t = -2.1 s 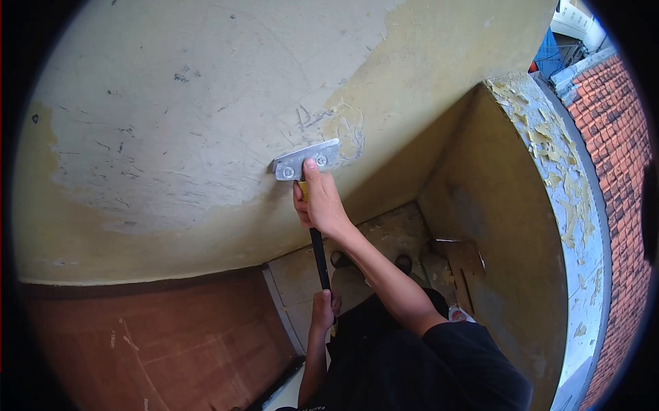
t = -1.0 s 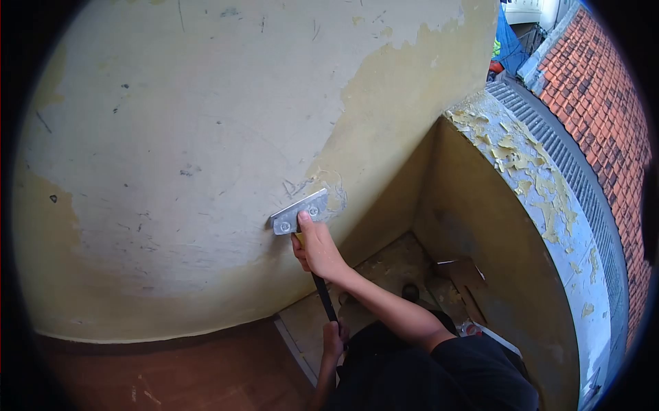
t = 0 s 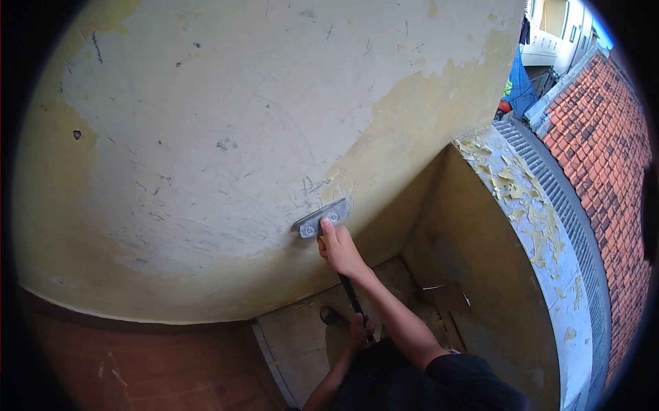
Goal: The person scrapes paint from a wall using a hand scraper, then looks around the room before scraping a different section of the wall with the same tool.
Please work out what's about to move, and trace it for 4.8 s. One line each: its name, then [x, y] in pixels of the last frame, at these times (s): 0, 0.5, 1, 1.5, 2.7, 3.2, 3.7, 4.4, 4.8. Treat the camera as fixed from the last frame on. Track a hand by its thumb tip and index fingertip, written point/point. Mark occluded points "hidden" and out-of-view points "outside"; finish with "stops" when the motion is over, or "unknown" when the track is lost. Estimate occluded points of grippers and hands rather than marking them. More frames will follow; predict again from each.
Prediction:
long-handled paint scraper: [338, 265] [331, 259] [329, 257] [325, 255] [341, 260] [339, 261] [342, 260] [341, 267] [356, 294]
left hand: [357, 314]/[368, 325] [351, 307]/[362, 319] [346, 307]/[358, 319] [343, 308]/[355, 320] [354, 310]/[364, 322] [351, 311]/[361, 323] [352, 309]/[361, 322] [345, 310]/[347, 311] [305, 403]/[313, 404]
right hand: [326, 218]/[328, 251] [318, 207]/[321, 243] [314, 201]/[317, 240] [305, 191]/[310, 237] [332, 204]/[334, 240] [332, 203]/[333, 240] [331, 205]/[330, 240] [336, 218]/[332, 245] [335, 274]/[338, 287]

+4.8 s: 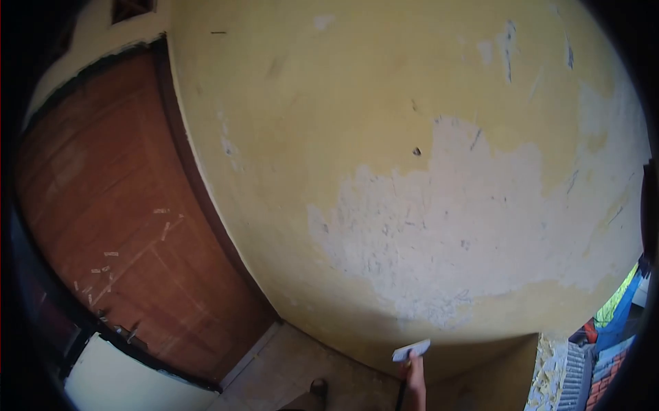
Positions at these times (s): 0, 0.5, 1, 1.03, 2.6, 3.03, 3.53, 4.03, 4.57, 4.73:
long-handled paint scraper: [407, 375] hidden hidden hidden hidden hidden hidden [269, 401] outside outside

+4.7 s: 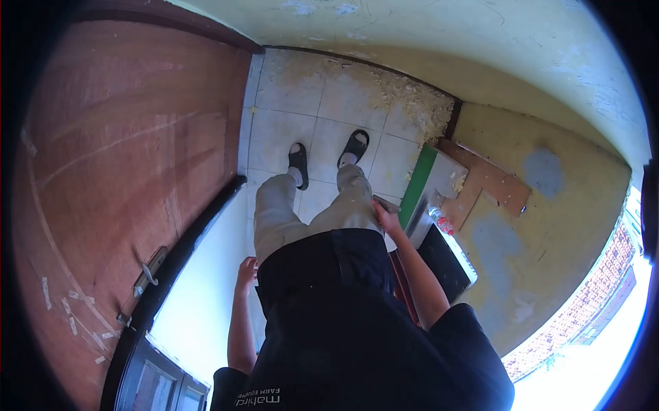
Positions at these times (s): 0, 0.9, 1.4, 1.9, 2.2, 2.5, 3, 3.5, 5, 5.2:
long-handled paint scraper: [383, 221] [392, 230] [393, 225] [411, 223] [480, 194] [495, 173] [468, 50] hidden hidden hidden
left hand: [254, 257]/[258, 258] [235, 192]/[238, 193] [254, 193]/[257, 191] [269, 164]/[273, 165] [337, 112]/[338, 111] [472, 152]/[478, 159] [473, 71]/[466, 78] unknown
right hand: [374, 201]/[376, 209] [387, 204]/[384, 206] [386, 206]/[388, 207] [424, 190]/[416, 196] [505, 124]/[496, 136] [576, 130]/[546, 154] [480, 125]/[516, 78] [387, 77]/[405, 43] unknown

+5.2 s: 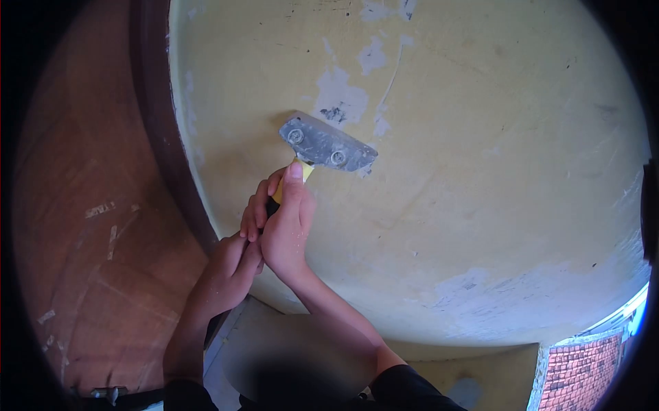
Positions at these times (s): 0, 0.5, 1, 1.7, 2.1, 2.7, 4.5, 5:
long-handled paint scraper: [275, 206] [271, 217] [274, 246] [285, 227] [284, 241] [281, 242] [244, 327] [240, 359]
left hand: [260, 242]/[258, 255] [260, 245]/[260, 263] [275, 254]/[276, 267] [281, 241]/[281, 250] [281, 251]/[284, 258] [278, 255]/[281, 264] [243, 335]/[241, 336] [245, 358]/[240, 360]
right hand: [302, 166]/[270, 192] [303, 171]/[272, 199] [312, 181]/[281, 211] [315, 163]/[288, 201] [311, 179]/[285, 217] [303, 187]/[280, 221] [352, 352]/[328, 359] [318, 410]/outside

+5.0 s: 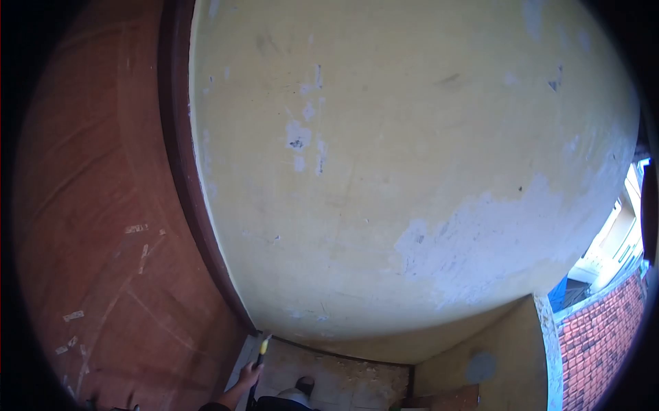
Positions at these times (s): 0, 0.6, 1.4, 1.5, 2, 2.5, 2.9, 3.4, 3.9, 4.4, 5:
long-handled paint scraper: [257, 368] [341, 292] [334, 247] [334, 249] [338, 239] [343, 213] [338, 245] [340, 237] [341, 243] [330, 242] [333, 238]
left hand: [262, 366]/[258, 370] [355, 294]/[351, 298] [339, 175]/[349, 201] [339, 176]/[349, 202] [342, 165]/[352, 192] [351, 124]/[362, 153] [348, 160]/[356, 188] [348, 149]/[356, 177] [348, 149]/[357, 177] [345, 151]/[351, 179] [348, 152]/[352, 181]
right hand: [340, 407]/outside [326, 354]/[324, 359] [319, 324]/[309, 341] [319, 324]/[309, 341] [324, 317]/[315, 336] [330, 296]/[320, 315] [326, 320]/[316, 338] [331, 313]/[321, 333] [333, 314]/[323, 335] [319, 311]/[309, 331] [319, 310]/[308, 329]

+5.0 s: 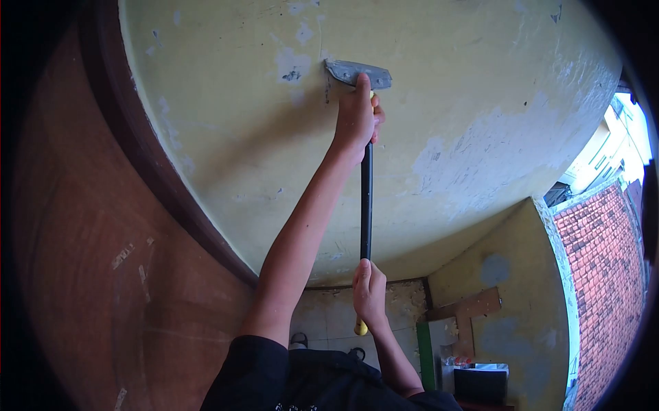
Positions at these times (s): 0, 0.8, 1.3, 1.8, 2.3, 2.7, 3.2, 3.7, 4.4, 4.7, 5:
long-handled paint scraper: [367, 177] [367, 167] [367, 186] [368, 179] [378, 200] [374, 164] [356, 197] [356, 183] [366, 180] [364, 178] [364, 165]
left hand: [364, 75]/[374, 107] [364, 52]/[374, 84] [361, 77]/[370, 109] [363, 64]/[373, 94] [288, 276]/[302, 281] [275, 333]/[275, 333] [331, 142]/[337, 143] [357, 91]/[365, 116] [364, 91]/[375, 117] [361, 92]/[372, 119] [363, 80]/[371, 109]
right hand: [367, 260]/[358, 283] [365, 253]/[358, 274] [368, 264]/[362, 285] [369, 256]/[362, 280] [385, 276]/[378, 299] [375, 245]/[367, 269] [360, 270]/[351, 291] [356, 261]/[349, 284] [365, 265]/[358, 281] [365, 262]/[360, 280] [362, 257]/[357, 273]

